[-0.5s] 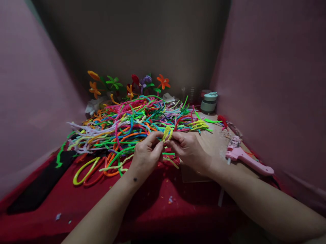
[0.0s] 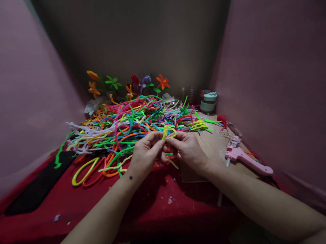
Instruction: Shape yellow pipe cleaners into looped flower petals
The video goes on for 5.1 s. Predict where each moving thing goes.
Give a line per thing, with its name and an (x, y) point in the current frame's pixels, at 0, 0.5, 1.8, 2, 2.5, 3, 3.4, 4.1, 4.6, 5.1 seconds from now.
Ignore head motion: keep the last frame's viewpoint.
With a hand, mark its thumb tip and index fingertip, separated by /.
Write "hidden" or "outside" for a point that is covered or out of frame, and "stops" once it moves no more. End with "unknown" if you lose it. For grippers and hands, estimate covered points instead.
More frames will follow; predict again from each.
yellow pipe cleaner petal: (169, 133) (169, 139) (170, 145) (170, 144) (170, 140) (172, 142) (166, 134) (162, 146) stops
left hand: (167, 140)/(166, 136) (170, 144)/(170, 142) (164, 151)/(162, 154) (162, 145)/(163, 144) (170, 148)/(166, 155) (172, 150)/(165, 157) (168, 143)/(164, 145) (163, 141)/(162, 144) (163, 141)/(162, 145) (164, 140)/(158, 146)
right hand: (166, 138)/(167, 143) (169, 132)/(171, 136) (167, 139)/(170, 142) (165, 139)/(169, 142) (169, 133)/(170, 139) (171, 131)/(176, 139) (167, 137)/(167, 141) (163, 149)/(165, 156) (162, 147)/(165, 152) (164, 145)/(165, 150)

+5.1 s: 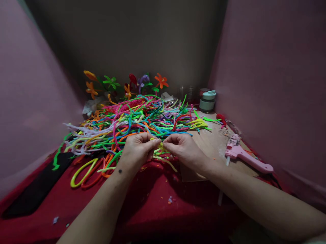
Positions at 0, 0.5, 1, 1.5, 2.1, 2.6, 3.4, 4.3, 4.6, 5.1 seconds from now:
left hand: (163, 140)/(157, 146) (167, 143)/(161, 149) (164, 143)/(160, 150) (162, 141)/(159, 145) (163, 142)/(162, 146) (162, 138)/(160, 146) (163, 140)/(161, 146) (158, 133)/(160, 138) (161, 139)/(160, 139) (160, 135)/(160, 140)
right hand: (163, 144)/(164, 150) (166, 146)/(167, 153) (166, 148)/(167, 152) (161, 151)/(164, 156) (162, 152)/(167, 155) (162, 150)/(168, 153) (161, 153)/(167, 157) (162, 153)/(170, 155) (161, 152)/(170, 156) (162, 148)/(169, 152)

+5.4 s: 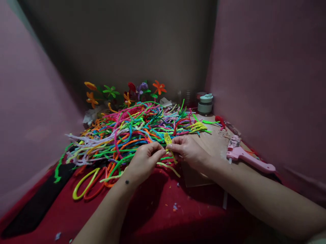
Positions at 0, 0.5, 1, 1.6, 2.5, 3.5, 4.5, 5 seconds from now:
yellow pipe cleaner petal: (168, 142) (170, 139) (174, 132) (173, 135) (169, 137) (164, 148) (166, 151) (167, 153)
left hand: (167, 152)/(164, 160) (162, 147)/(160, 154) (177, 148)/(175, 152) (181, 148)/(179, 157) (156, 137)/(157, 145) (164, 152)/(164, 153) (166, 149)/(166, 154) (166, 148)/(165, 153)
right hand: (167, 147)/(174, 152) (168, 144)/(175, 149) (170, 136)/(173, 141) (170, 140)/(172, 144) (167, 142)/(174, 148) (165, 156)/(171, 160) (167, 160)/(170, 163) (166, 160)/(171, 162)

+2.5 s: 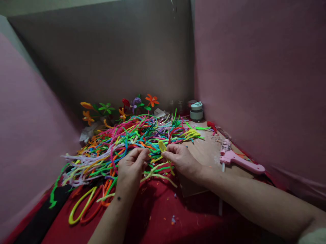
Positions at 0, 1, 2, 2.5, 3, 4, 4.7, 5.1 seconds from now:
yellow pipe cleaner petal: (162, 148) (159, 160) (161, 163) (161, 164) (159, 167) (162, 156) (163, 156) (165, 153)
left hand: (150, 150)/(151, 157) (159, 163)/(159, 165) (160, 161)/(161, 166) (160, 160)/(160, 165) (159, 161)/(158, 165) (162, 162)/(160, 163) (159, 160)/(155, 167) (167, 166)/(166, 171)
right hand: (161, 154)/(168, 159) (160, 167)/(166, 171) (163, 172)/(165, 174) (161, 171)/(166, 173) (158, 176)/(165, 176) (157, 162)/(168, 165) (163, 164)/(166, 164) (162, 159)/(163, 160)

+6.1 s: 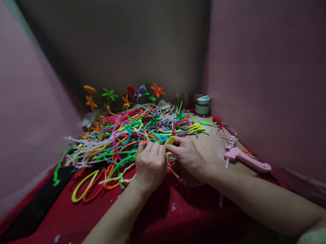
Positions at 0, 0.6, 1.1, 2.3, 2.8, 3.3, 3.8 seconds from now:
yellow pipe cleaner petal: (170, 142) (166, 146) (169, 140) (173, 136) (176, 129) (179, 127) (175, 129)
left hand: (166, 151)/(165, 157) (164, 150)/(170, 158) (165, 150)/(163, 159) (156, 150)/(158, 151) (168, 139)/(167, 144) (176, 135)/(170, 142) (178, 133)/(174, 144)
right hand: (166, 147)/(165, 148) (166, 147)/(166, 148) (166, 145)/(166, 148) (170, 139)/(170, 139) (175, 129)/(175, 131) (181, 121)/(179, 119) (176, 129)/(172, 130)

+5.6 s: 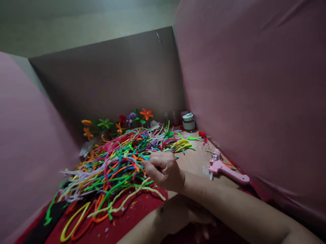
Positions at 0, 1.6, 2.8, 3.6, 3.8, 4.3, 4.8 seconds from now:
long yellow pipe cleaner: hidden hidden (139, 95) (120, 144) (131, 146) (165, 158) (164, 158)
left hand: (214, 221)/(213, 227) (118, 161)/(121, 157) (118, 162)/(121, 156) (113, 154)/(120, 152) (113, 155)/(121, 155) (155, 171)/(161, 174) (153, 171)/(158, 174)
right hand: (144, 165)/(159, 175) (106, 215)/(100, 228) (143, 90)/(141, 88) (128, 132)/(126, 132) (149, 134)/(147, 132) (173, 145)/(175, 144) (174, 147)/(174, 145)

